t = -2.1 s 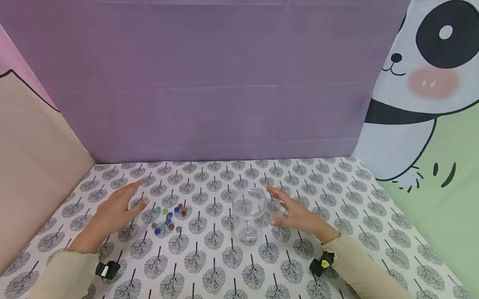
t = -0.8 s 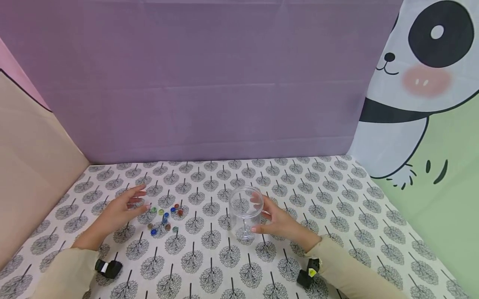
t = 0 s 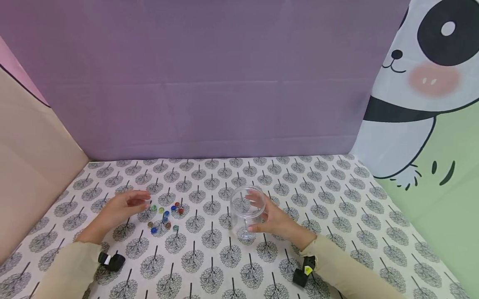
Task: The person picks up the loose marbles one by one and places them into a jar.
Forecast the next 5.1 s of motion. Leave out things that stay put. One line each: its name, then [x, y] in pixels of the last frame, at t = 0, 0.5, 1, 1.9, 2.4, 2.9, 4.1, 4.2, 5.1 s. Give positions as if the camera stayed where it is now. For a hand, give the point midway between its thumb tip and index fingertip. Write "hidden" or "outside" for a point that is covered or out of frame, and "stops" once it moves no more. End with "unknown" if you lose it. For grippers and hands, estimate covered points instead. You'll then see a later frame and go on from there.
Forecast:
green glass marble: [154, 208] [154, 208] [154, 208] [154, 208] [154, 209] [155, 208] [159, 203] [160, 202] [172, 198]
left hand: [147, 198] [151, 203] [152, 206] [153, 208] [153, 207] [154, 207] [157, 198] [158, 198] [167, 196]

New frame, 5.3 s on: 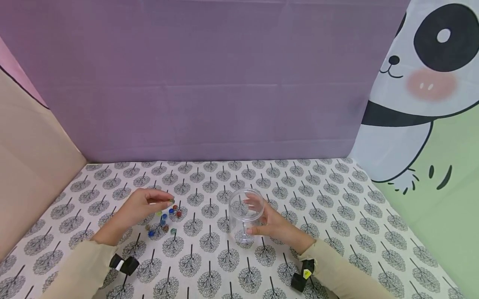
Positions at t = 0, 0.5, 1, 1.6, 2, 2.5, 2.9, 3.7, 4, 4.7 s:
green glass marble: [173, 200] [185, 203] [193, 205] [202, 207] [208, 207] [216, 206] [221, 205] [227, 201] [230, 199] [235, 198]
left hand: [168, 199] [180, 202] [187, 204] [197, 206] [203, 207] [211, 206] [215, 205] [222, 200] [224, 198] [229, 196]

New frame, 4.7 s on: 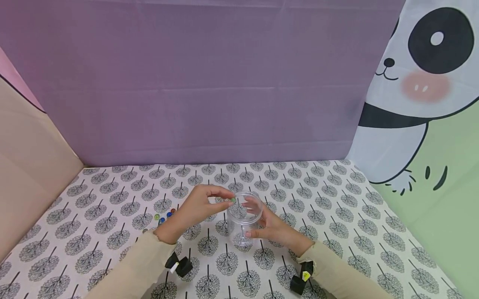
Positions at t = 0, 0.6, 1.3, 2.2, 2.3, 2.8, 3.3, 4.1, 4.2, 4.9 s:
left hand: [228, 199] [226, 198] [226, 197] [212, 199] [209, 198] [201, 198] [194, 200] [178, 203] [175, 203] [163, 206]

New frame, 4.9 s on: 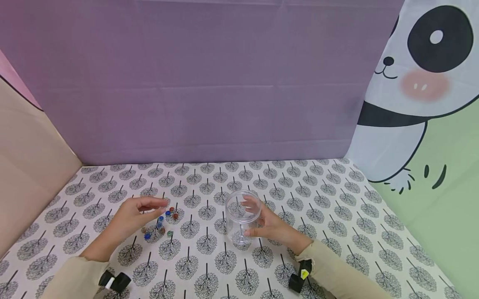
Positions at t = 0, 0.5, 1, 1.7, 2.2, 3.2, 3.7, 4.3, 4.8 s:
left hand: [162, 205] [156, 206] [152, 208] [154, 209] stops

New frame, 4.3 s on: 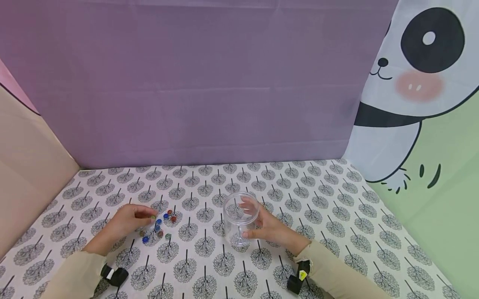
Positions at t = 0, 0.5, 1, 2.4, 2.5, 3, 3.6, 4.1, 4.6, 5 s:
yellow-green glass marble: [153, 218] [154, 216] [155, 214] [167, 213] [168, 213] [172, 213] [180, 211] [186, 210] [192, 210] [197, 210]
left hand: [153, 216] [153, 215] [154, 212] [166, 209] [166, 209] [171, 210] [178, 209] [184, 209] [190, 208] [195, 209]

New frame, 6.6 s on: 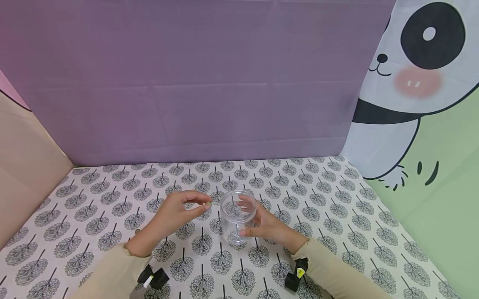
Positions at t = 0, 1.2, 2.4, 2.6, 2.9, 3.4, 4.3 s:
yellow-green glass marble: [209, 204] [223, 200] [227, 199] hidden hidden hidden hidden
left hand: [205, 203] [219, 199] [224, 199] [223, 199] [223, 199] [217, 199] [198, 201]

